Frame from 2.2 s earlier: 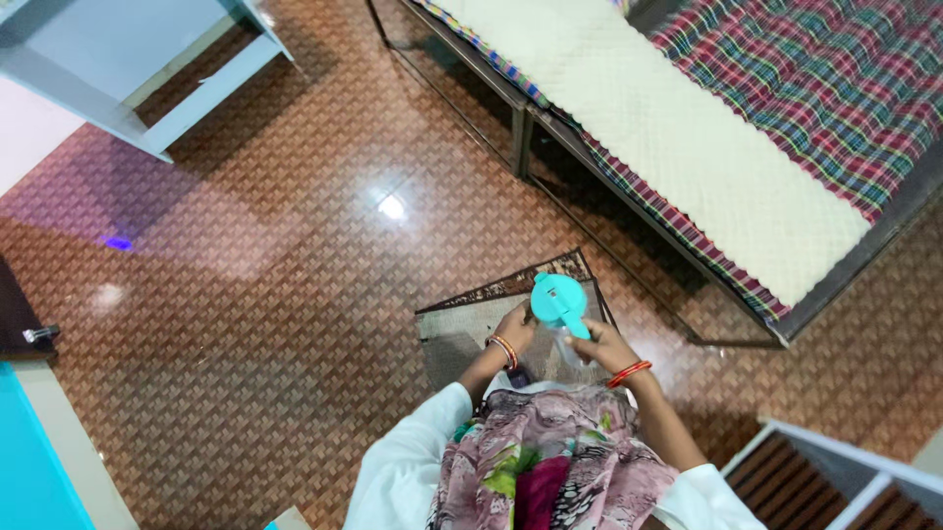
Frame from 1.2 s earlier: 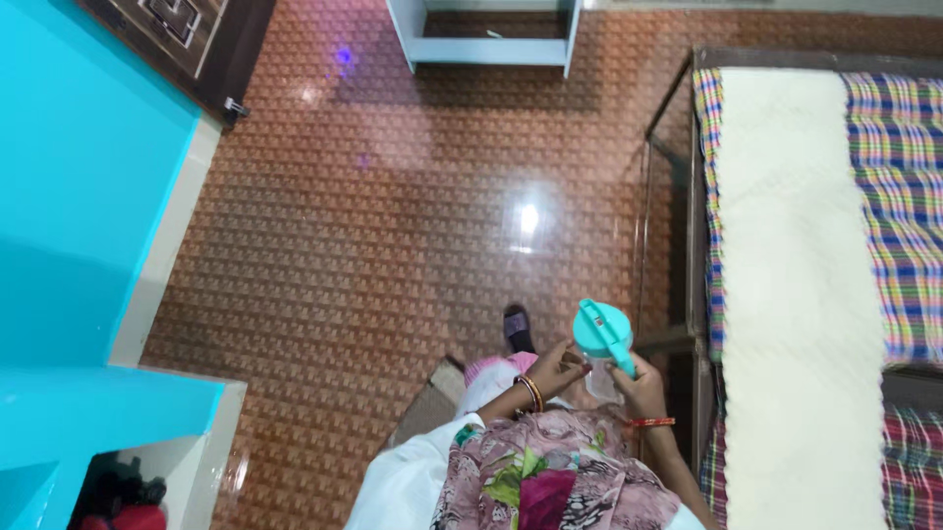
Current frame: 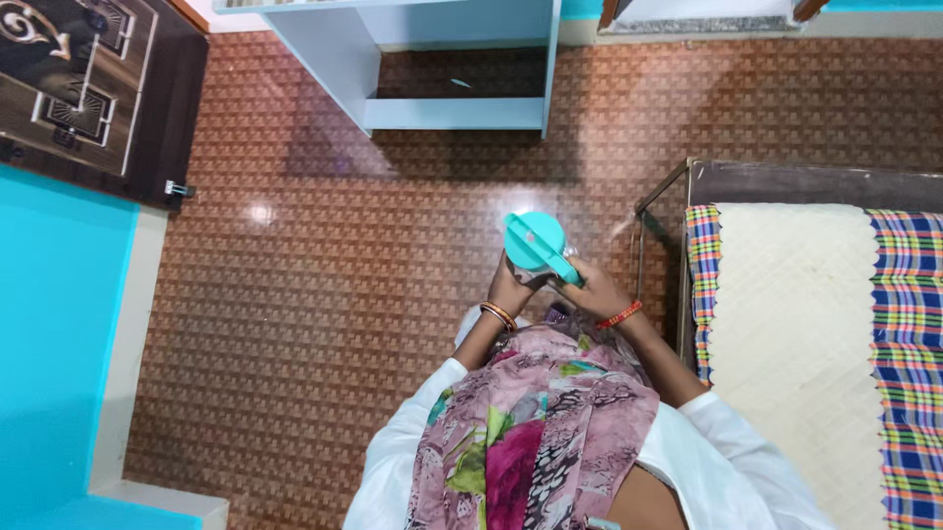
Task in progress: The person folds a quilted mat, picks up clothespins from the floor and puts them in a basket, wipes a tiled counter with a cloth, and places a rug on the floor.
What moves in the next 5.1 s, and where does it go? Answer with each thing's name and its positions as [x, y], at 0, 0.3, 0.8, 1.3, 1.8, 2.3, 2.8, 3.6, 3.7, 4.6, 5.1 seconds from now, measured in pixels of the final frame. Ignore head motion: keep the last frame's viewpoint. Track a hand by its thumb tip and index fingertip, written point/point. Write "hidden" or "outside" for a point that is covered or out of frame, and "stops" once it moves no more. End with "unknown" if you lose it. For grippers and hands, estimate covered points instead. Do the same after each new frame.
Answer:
clear jug with turquoise lid: [533, 246] [562, 203] [574, 40] outside outside outside outside hidden hidden hidden hidden
left hand: [553, 278]/[525, 240] [573, 235]/[548, 199] [579, 71]/[553, 27] outside outside outside [537, 33]/[527, 30] [471, 187]/[470, 192] [468, 221]/[462, 221] [409, 389]/[410, 397] [402, 483]/[405, 488]
right hand: [559, 283]/[563, 272] [582, 242]/[573, 232] [591, 69]/[590, 50] outside outside outside outside [476, 143]/[465, 152] [462, 173]/[452, 184] [341, 361]/[339, 370] [355, 470]/[356, 479]

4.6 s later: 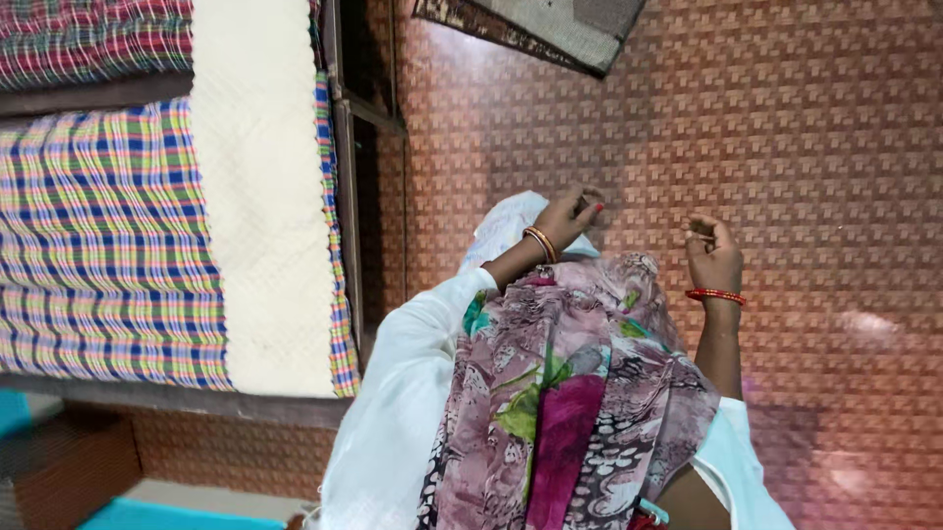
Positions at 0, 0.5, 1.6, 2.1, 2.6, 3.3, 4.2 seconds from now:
brown and cream patterned rug: [545, 25] [545, 25] [545, 25] outside outside outside outside
left hand: [598, 211]/[597, 199] [600, 97]/[598, 88] [539, 104]/[540, 101] [537, 73]/[531, 81] [545, 92]/[544, 92] [547, 31]/[547, 35] outside
right hand: [688, 235]/[691, 222] [659, 105]/[659, 92] [576, 46]/[567, 30] [541, 52]/[545, 44] [549, 55]/[552, 51] outside outside

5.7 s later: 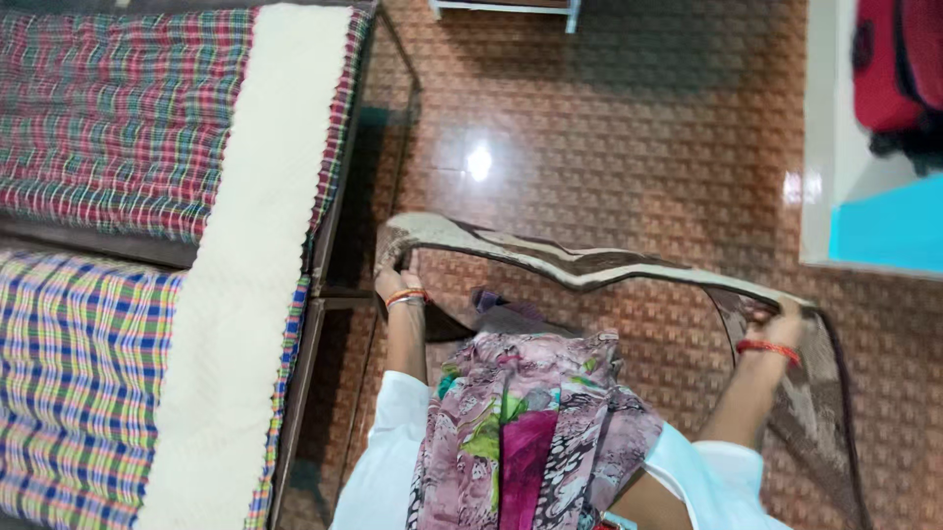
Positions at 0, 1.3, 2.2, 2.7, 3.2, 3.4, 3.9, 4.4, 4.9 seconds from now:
brown and cream patterned rug: [604, 274] [447, 212] [431, 178] [456, 229] [443, 244] [437, 247] [434, 246] [430, 290] [440, 289]
left hand: [387, 255]/[388, 247] [386, 401]/[389, 401] [357, 313]/[355, 327] [479, 295]/[480, 301] [467, 278]/[465, 282] [460, 279]/[457, 281] [469, 308]/[472, 297] [438, 396]/[442, 398] [464, 355]/[463, 370]
right hand: [784, 291]/[777, 296] [452, 84]/[453, 86] [415, 55]/[409, 58] [474, 178]/[477, 179] [437, 278]/[428, 270] [432, 293]/[417, 284] [431, 290]/[415, 289] [423, 342]/[405, 342] [450, 333]/[442, 340]

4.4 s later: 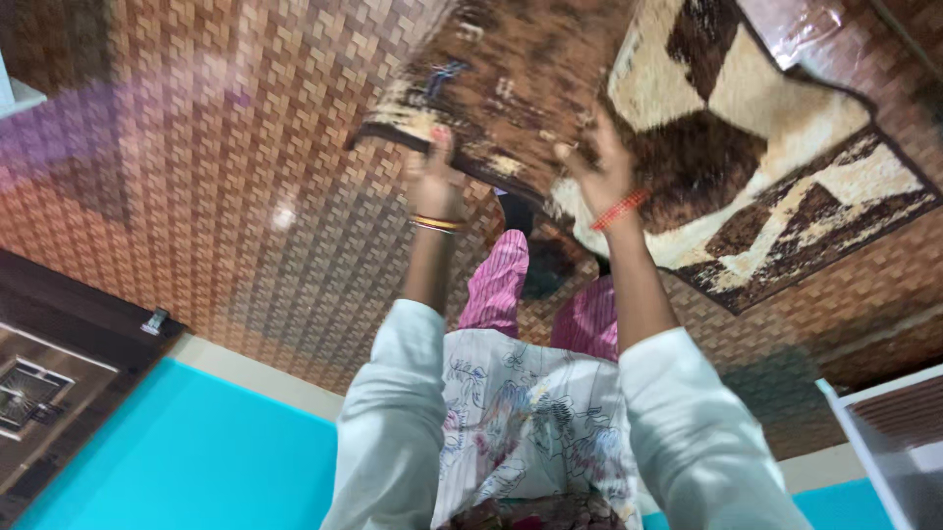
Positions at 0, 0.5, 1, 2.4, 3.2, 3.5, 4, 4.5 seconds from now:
brown and cream patterned rug: [656, 125] [643, 120] [643, 120] [643, 120] [643, 120] [674, 229] [695, 248] [663, 221]
left hand: [437, 135]/[433, 126] [502, 180]/[476, 155] [616, 253]/[607, 223] [621, 349]/[614, 328] [681, 282]/[675, 256] [672, 282]/[668, 251] [681, 279]/[679, 246] [656, 313]/[656, 285]
right hand: [563, 155]/[587, 102] [550, 198]/[547, 166] [663, 261]/[669, 237] [654, 348]/[660, 330] [749, 303]/[778, 294] [761, 289]/[783, 287] [779, 298]/[781, 293] [733, 334]/[733, 335]

